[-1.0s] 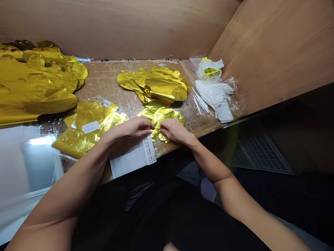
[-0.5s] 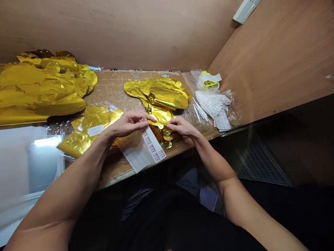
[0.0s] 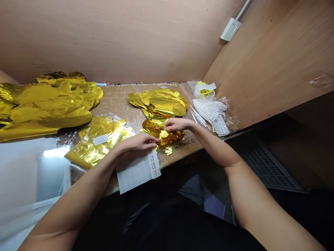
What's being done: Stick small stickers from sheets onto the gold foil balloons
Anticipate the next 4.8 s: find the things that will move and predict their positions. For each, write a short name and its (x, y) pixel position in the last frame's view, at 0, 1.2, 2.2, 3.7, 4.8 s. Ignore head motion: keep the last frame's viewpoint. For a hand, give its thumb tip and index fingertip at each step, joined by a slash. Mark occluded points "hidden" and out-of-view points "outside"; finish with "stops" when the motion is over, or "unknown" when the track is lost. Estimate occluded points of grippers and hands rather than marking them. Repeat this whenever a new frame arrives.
white sticker sheet: (138, 169) (149, 150) (148, 155) (149, 156) (155, 153)
gold foil balloon: (159, 124) (162, 101) (162, 101) hidden hidden
left hand: (158, 146)/(157, 145) (152, 125)/(146, 130) (154, 136)/(152, 138) (156, 133)/(147, 138) (157, 128)/(155, 134)
right hand: (166, 129)/(170, 129) (169, 141)/(166, 137) (172, 135)/(172, 137) (185, 88)/(182, 97) (158, 130)/(157, 131)

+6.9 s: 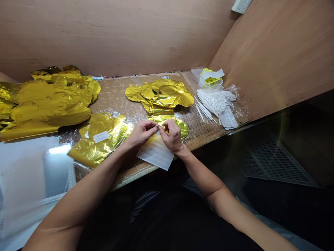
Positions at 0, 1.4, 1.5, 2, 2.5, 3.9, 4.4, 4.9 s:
white sticker sheet: (157, 151) (157, 154) (157, 154) (159, 153) (149, 157) hidden (145, 169) (148, 166)
gold foil balloon: (166, 118) (166, 118) (166, 118) (166, 118) (166, 118) (162, 124) (161, 119) (165, 93)
left hand: (160, 129)/(160, 130) (158, 126)/(154, 133) (157, 126)/(155, 132) (161, 130)/(157, 134) (155, 132)/(146, 136) unknown
right hand: (160, 127)/(161, 129) (159, 130)/(162, 134) (159, 130)/(162, 134) (162, 127)/(161, 131) (169, 126)/(170, 130) (168, 132)/(173, 136) (166, 130)/(170, 131) (183, 73)/(183, 76)

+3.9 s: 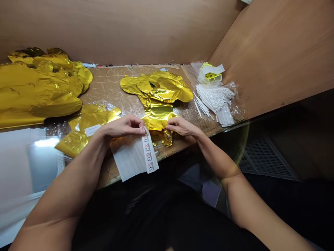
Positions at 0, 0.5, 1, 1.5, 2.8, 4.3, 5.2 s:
white sticker sheet: hidden (141, 164) (144, 161) (163, 145) (155, 147) (134, 161) (146, 140)
gold foil balloon: (159, 119) (158, 114) (163, 86) (163, 86) (163, 86) (163, 86) hidden
gold foil balloon: hidden hidden (166, 118) (166, 118) (166, 118) (162, 120) (163, 85)
right hand: (165, 127)/(170, 131) (163, 126)/(167, 126) (184, 65)/(183, 68) (172, 131)/(173, 133) (171, 131)/(170, 141) (164, 134)/(169, 133) (162, 114)/(160, 116)

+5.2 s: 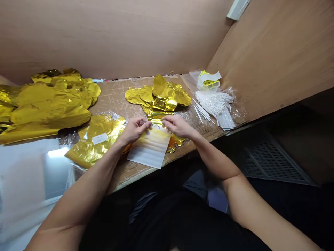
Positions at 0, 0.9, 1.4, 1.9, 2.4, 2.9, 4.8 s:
white sticker sheet: (150, 146) (156, 151) (145, 157) (139, 165) (130, 166) (133, 173) (134, 169)
gold foil balloon: (170, 137) (170, 137) (170, 137) (170, 137) (161, 130) (163, 123) (162, 96)
left hand: (154, 122)/(151, 127) (159, 127)/(155, 130) (156, 130)/(150, 135) (157, 138)/(157, 138) (146, 138)/(143, 143) (157, 149)/(156, 149) (149, 149)/(149, 150)
right hand: (164, 121)/(162, 123) (159, 129)/(160, 130) (167, 130)/(168, 133) (167, 138)/(172, 137) (167, 138)/(171, 137) (174, 116)/(179, 121) (166, 142)/(173, 144)

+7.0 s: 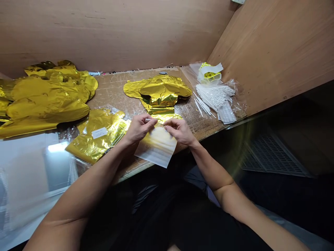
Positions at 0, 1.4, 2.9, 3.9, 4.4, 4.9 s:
white sticker sheet: (157, 146) (139, 162) (147, 145) (141, 158) (140, 154) (148, 136)
gold foil balloon: (164, 116) (164, 123) (163, 92) (163, 92) (163, 92) hidden
gold foil balloon: hidden hidden (170, 137) (170, 137) (165, 120) (164, 90)
left hand: (159, 121)/(154, 125) (157, 135)/(155, 137) (152, 119)/(152, 119) (158, 135)/(152, 139) (156, 129)/(150, 134) (143, 111)/(138, 119)
right hand: (164, 128)/(162, 126) (167, 135)/(168, 137) (162, 129)/(163, 128) (167, 139)/(167, 142) (166, 136)/(170, 138) (166, 101)/(170, 103)

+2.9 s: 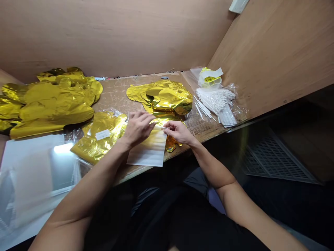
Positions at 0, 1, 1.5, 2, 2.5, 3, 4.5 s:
white sticker sheet: (148, 147) (142, 160) (141, 156) (149, 138) (167, 150) (165, 145) (160, 151)
gold foil balloon: (170, 139) (170, 139) (166, 122) (165, 94) (162, 93) stops
left hand: (153, 122)/(154, 121) (158, 137)/(153, 141) (157, 131)/(151, 136) (145, 114)/(140, 122) (156, 128)/(164, 122) (166, 134)/(166, 125) (166, 130)/(162, 133)
right hand: (163, 131)/(163, 130) (167, 142)/(168, 144) (167, 138)/(171, 141) (166, 104)/(171, 106) (183, 146)/(180, 149) (174, 137)/(173, 131) (170, 135)/(167, 136)

